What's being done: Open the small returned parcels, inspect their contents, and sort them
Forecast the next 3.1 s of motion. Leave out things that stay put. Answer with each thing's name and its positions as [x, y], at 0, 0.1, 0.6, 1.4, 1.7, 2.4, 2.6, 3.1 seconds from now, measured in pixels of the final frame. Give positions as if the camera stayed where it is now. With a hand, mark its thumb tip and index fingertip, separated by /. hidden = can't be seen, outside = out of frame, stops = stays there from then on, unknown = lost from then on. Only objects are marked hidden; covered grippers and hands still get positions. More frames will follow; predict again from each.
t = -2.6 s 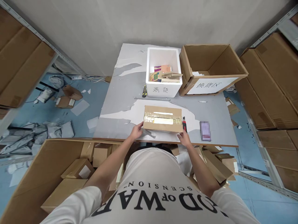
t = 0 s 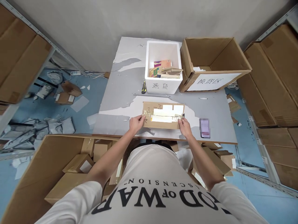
red and black utility knife: [184, 118] [184, 118] [184, 118] [184, 124] [184, 123] [181, 94] [146, 104] [144, 108]
left hand: [144, 117]/[144, 121] [145, 115]/[143, 121] [149, 118]/[145, 118] [147, 118]/[143, 114] [155, 132]/[153, 120] stops
right hand: [179, 119]/[179, 125] [179, 117]/[178, 123] [176, 117]/[176, 123] [184, 122]/[185, 122] [180, 128]/[184, 126] [187, 105]/[187, 94] [162, 113]/[156, 105] [159, 114]/[152, 110]

